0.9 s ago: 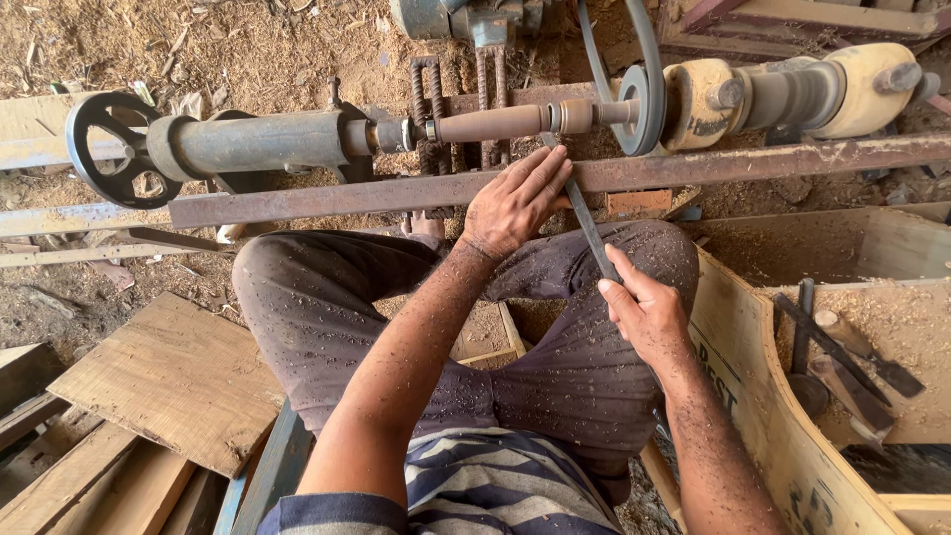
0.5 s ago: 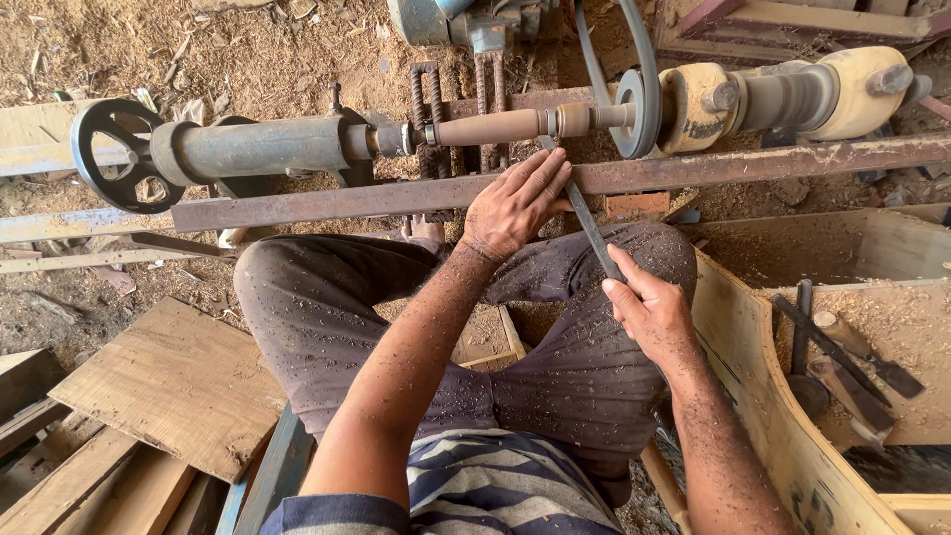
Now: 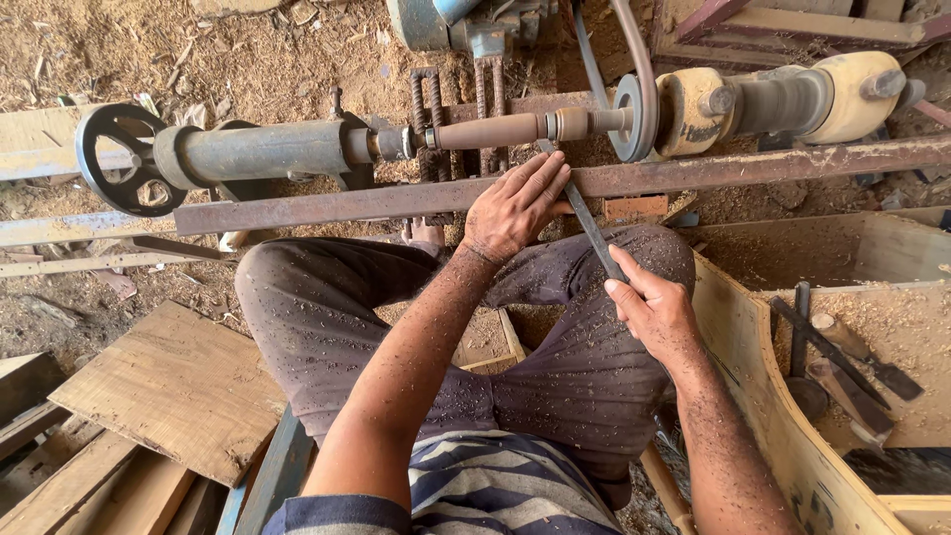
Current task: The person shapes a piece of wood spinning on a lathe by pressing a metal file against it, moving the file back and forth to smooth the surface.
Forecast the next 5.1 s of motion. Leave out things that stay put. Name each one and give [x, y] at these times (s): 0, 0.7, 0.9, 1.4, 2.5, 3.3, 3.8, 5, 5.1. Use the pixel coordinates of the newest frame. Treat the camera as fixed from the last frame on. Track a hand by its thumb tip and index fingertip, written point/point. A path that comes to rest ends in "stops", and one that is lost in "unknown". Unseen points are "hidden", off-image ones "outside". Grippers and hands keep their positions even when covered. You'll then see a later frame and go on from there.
long flat metal file: [605, 260] [607, 261] [608, 263] [593, 270] [544, 284] [508, 278] stops
left hand: [564, 210]/[565, 164] [566, 211]/[565, 164] [565, 212]/[565, 164] [564, 220]/[570, 168] [536, 226]/[554, 181] [523, 217]/[547, 183] [520, 212]/[549, 183] stops
right hand: [610, 286]/[614, 249] [612, 286]/[616, 249] [610, 287]/[615, 249] [600, 293]/[595, 260] [543, 303]/[555, 263] [499, 294]/[525, 257] [495, 291]/[520, 253] stops

